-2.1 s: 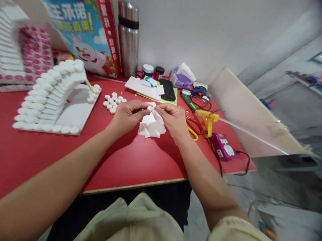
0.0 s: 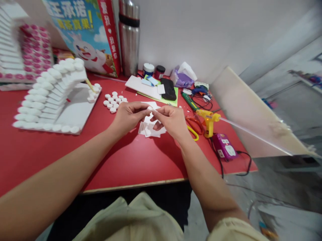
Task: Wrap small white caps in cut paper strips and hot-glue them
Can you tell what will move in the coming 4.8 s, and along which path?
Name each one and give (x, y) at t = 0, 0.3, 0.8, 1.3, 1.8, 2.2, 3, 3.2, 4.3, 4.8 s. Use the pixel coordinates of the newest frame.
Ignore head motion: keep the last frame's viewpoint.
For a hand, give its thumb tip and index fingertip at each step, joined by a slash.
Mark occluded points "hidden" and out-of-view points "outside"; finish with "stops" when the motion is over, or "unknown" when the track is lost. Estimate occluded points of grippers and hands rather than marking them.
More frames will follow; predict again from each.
left hand: (152, 111)/(153, 111) (151, 109)/(152, 109) (153, 110)/(157, 112) (157, 114)/(158, 112) (154, 110)/(156, 111) (152, 109)/(155, 111) (151, 108)/(153, 109) (153, 110)/(154, 111) (159, 114)/(159, 111) (154, 109)/(157, 107)
right hand: (149, 110)/(152, 115) (150, 111)/(152, 116) (153, 110)/(154, 115) (153, 112)/(155, 116) (153, 110)/(155, 116) (152, 109)/(154, 116) (160, 98)/(158, 108) (150, 108)/(155, 114) (156, 113)/(156, 117) (161, 98)/(152, 107)

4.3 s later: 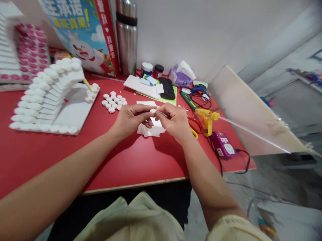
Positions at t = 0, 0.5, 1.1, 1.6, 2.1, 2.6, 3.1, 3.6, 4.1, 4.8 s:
left hand: (157, 114)/(158, 110) (153, 109)/(156, 107) (153, 108)/(154, 108) (154, 109)/(155, 110) (156, 109)/(155, 109) (155, 108)/(153, 106) (155, 109)/(151, 109) (153, 111)/(149, 111) (155, 114)/(154, 111) (146, 109)/(146, 109)
right hand: (155, 112)/(155, 117) (160, 97)/(151, 106) (155, 104)/(151, 111) (149, 110)/(150, 114) (153, 109)/(156, 115) (151, 109)/(153, 114) (151, 110)/(151, 114) (151, 112)/(150, 116) (151, 111)/(153, 115) (157, 103)/(156, 110)

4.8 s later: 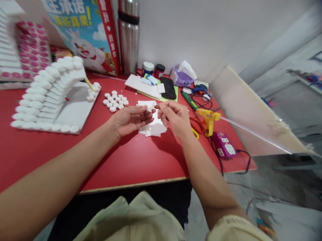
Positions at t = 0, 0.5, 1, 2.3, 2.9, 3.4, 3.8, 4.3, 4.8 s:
yellow hot glue gun: (209, 118) (209, 118) (209, 118) (209, 118) (209, 118) (209, 118) (210, 117) (205, 117) (221, 109)
left hand: (148, 108)/(147, 108) (153, 111)/(152, 108) (156, 111)/(151, 109) (158, 117)/(150, 109) (155, 116)/(151, 112) (153, 109)/(151, 106) (152, 104)/(151, 107) (146, 109)/(148, 109) (146, 109)/(147, 108)
right hand: (159, 103)/(157, 110) (155, 111)/(159, 114) (156, 108)/(160, 114) (154, 112)/(153, 115) (150, 111)/(153, 114) (155, 109)/(160, 116) (206, 125)/(210, 125) (202, 122)/(202, 123) (208, 112)/(205, 118)

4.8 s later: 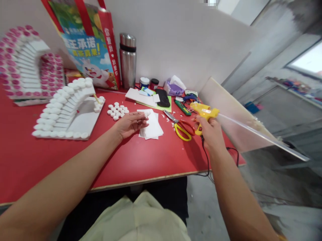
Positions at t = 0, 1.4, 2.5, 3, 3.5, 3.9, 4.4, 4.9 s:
yellow hot glue gun: (204, 112) (163, 118) (166, 118) (164, 118) (165, 118) (165, 119) (166, 118) (200, 116)
left hand: (144, 116)/(145, 115) (144, 115)/(143, 115) (141, 114)/(142, 114) (139, 113)/(140, 114) (140, 114)/(141, 114) (139, 115)/(140, 114) (138, 113)/(139, 112) (140, 115)/(141, 113)
right hand: (196, 116)/(194, 121) (159, 122)/(162, 135) (160, 121)/(163, 134) (160, 122)/(162, 136) (159, 122)/(162, 136) (159, 122)/(163, 136) (160, 121)/(163, 135) (192, 116)/(192, 120)

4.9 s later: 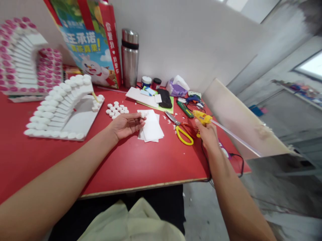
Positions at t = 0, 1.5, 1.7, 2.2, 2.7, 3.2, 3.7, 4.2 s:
white cap in paper wrap: (144, 115) (146, 117) (146, 117) (146, 117) (146, 117) (148, 116) (151, 120) (151, 121)
left hand: (140, 115)/(140, 114) (143, 118)/(144, 117) (142, 118)/(143, 117) (143, 118)/(144, 117) (144, 118)/(144, 118) (150, 117)/(148, 118) (153, 121)/(150, 121) (154, 122)/(150, 122)
right hand: (195, 118)/(194, 122) (196, 129)/(198, 127) (196, 132)/(199, 128) (200, 134)/(204, 129) (200, 136)/(205, 130) (158, 112)/(155, 115) (154, 119)/(153, 119) (154, 121)/(154, 120)

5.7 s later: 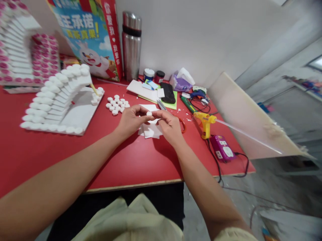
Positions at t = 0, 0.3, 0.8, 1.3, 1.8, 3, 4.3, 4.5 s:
left hand: (158, 118)/(149, 115) (155, 117)/(148, 116) (148, 110)/(142, 111) (149, 111)/(143, 110) (154, 116)/(149, 112) (158, 121)/(155, 117) (155, 118)/(155, 114) (156, 118)/(154, 115)
right hand: (160, 122)/(149, 115) (159, 123)/(148, 117) (158, 121)/(152, 111) (155, 122)/(147, 112) (163, 119)/(154, 115) (155, 109)/(155, 118) (157, 110)/(156, 118) (157, 112)/(157, 115)

